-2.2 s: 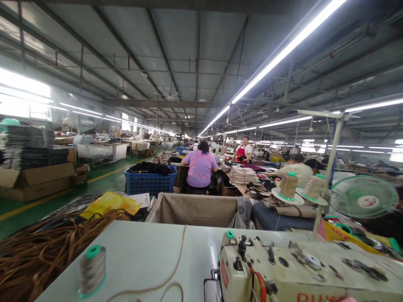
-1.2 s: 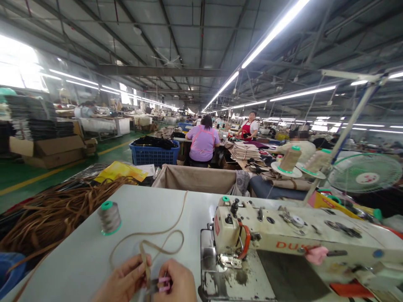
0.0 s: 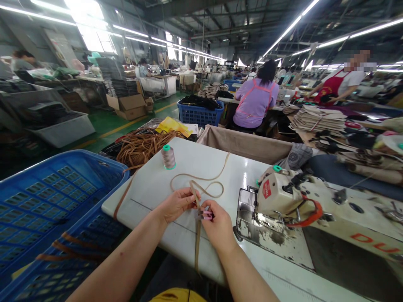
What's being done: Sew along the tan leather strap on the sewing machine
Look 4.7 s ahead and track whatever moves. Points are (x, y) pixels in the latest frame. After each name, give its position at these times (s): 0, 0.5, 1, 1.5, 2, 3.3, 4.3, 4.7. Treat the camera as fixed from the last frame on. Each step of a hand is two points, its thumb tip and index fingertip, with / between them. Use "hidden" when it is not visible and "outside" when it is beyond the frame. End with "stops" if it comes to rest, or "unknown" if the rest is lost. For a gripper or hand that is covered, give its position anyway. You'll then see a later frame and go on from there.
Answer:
tan leather strap: (195, 193) (193, 191) (193, 191) (193, 192) (193, 191) (191, 191) (189, 184) (189, 185)
pink thread snips: (205, 214) (210, 201) (208, 203) (207, 204) (206, 207) (203, 222) (203, 207) (204, 207)
left hand: (196, 197)/(199, 196) (194, 191)/(197, 193) (193, 191)/(196, 193) (193, 191)/(196, 193) (193, 192)/(197, 195) (192, 189)/(194, 192) stops
right hand: (206, 215)/(202, 212) (207, 201)/(209, 197) (206, 204)/(206, 202) (205, 204)/(205, 204) (201, 206)/(202, 206) (193, 218)/(202, 227) (199, 210)/(200, 205) (200, 207)/(201, 207)

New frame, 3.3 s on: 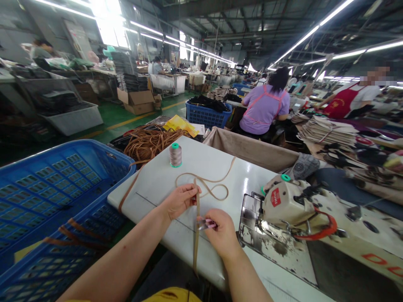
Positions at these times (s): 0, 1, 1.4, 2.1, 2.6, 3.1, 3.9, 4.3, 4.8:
pink thread snips: (207, 223) (208, 209) (209, 209) (208, 209) (210, 209) (214, 210) (207, 209) (202, 211) (207, 208)
left hand: (199, 190)/(200, 192) (197, 188)/(197, 192) (198, 190)/(198, 193) (198, 190)/(198, 194) (199, 192)/(200, 195) (201, 195)/(202, 198) (195, 191)/(195, 194) (196, 195)/(197, 200) (197, 198)/(197, 202)
right hand: (197, 219)/(206, 228) (203, 211)/(205, 206) (205, 208)/(206, 208) (203, 209)/(205, 209) (203, 209)/(206, 207) (207, 208)/(207, 211) (204, 209)/(204, 215) (199, 213)/(201, 218) (206, 208)/(206, 215)

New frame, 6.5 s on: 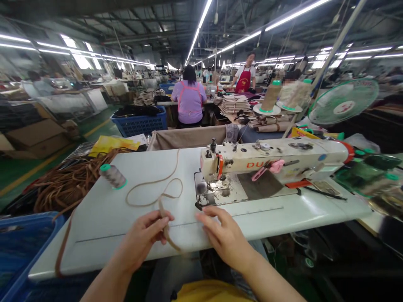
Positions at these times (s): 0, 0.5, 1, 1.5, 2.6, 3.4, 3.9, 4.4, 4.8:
tan leather strap: (162, 210) (197, 201) (192, 188) (201, 181) (193, 167) stops
left hand: (170, 218)/(173, 219) (208, 207)/(210, 209) (197, 193)/(198, 193) (201, 184)/(202, 183) (206, 175)/(207, 171) (204, 175)/(205, 172) (204, 175)/(205, 170) (202, 176)/(204, 172) (203, 208)/(201, 188)
right hand: (209, 225)/(198, 214) (217, 228)/(207, 225) (213, 219)/(205, 215) (213, 211)/(208, 206) (213, 206)/(208, 198) (213, 206)/(207, 197) (213, 206)/(208, 197) (214, 207)/(208, 200) (213, 207)/(209, 200)

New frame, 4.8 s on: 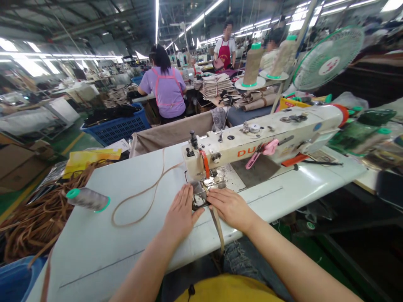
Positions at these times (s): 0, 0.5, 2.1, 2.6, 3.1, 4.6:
tan leather strap: (178, 165) (178, 165) hidden (175, 155) (160, 179) (160, 229)

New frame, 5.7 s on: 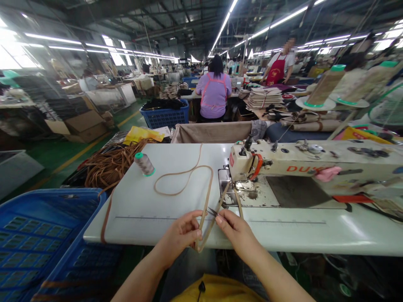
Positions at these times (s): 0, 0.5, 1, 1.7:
tan leather strap: (203, 215) (201, 214) (197, 220) (204, 220)
pink thread snips: (216, 215) (219, 212) (208, 224) (213, 217)
left hand: (205, 231)/(205, 214) (204, 229)/(203, 216) (200, 225)/(201, 224) (204, 227)/(208, 219)
right hand: (216, 215)/(219, 226) (218, 213)/(219, 221) (207, 225)/(213, 234) (215, 217)/(217, 227)

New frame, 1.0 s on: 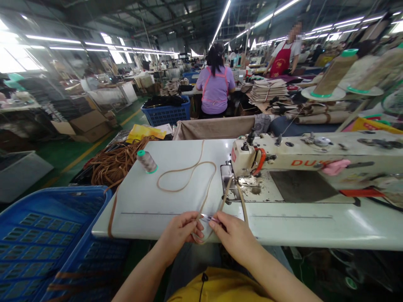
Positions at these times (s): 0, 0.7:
pink thread snips: (211, 219) (216, 213)
left hand: (203, 220)/(205, 220) (207, 222)/(211, 214)
right hand: (211, 221)/(217, 229) (218, 213)/(220, 222)

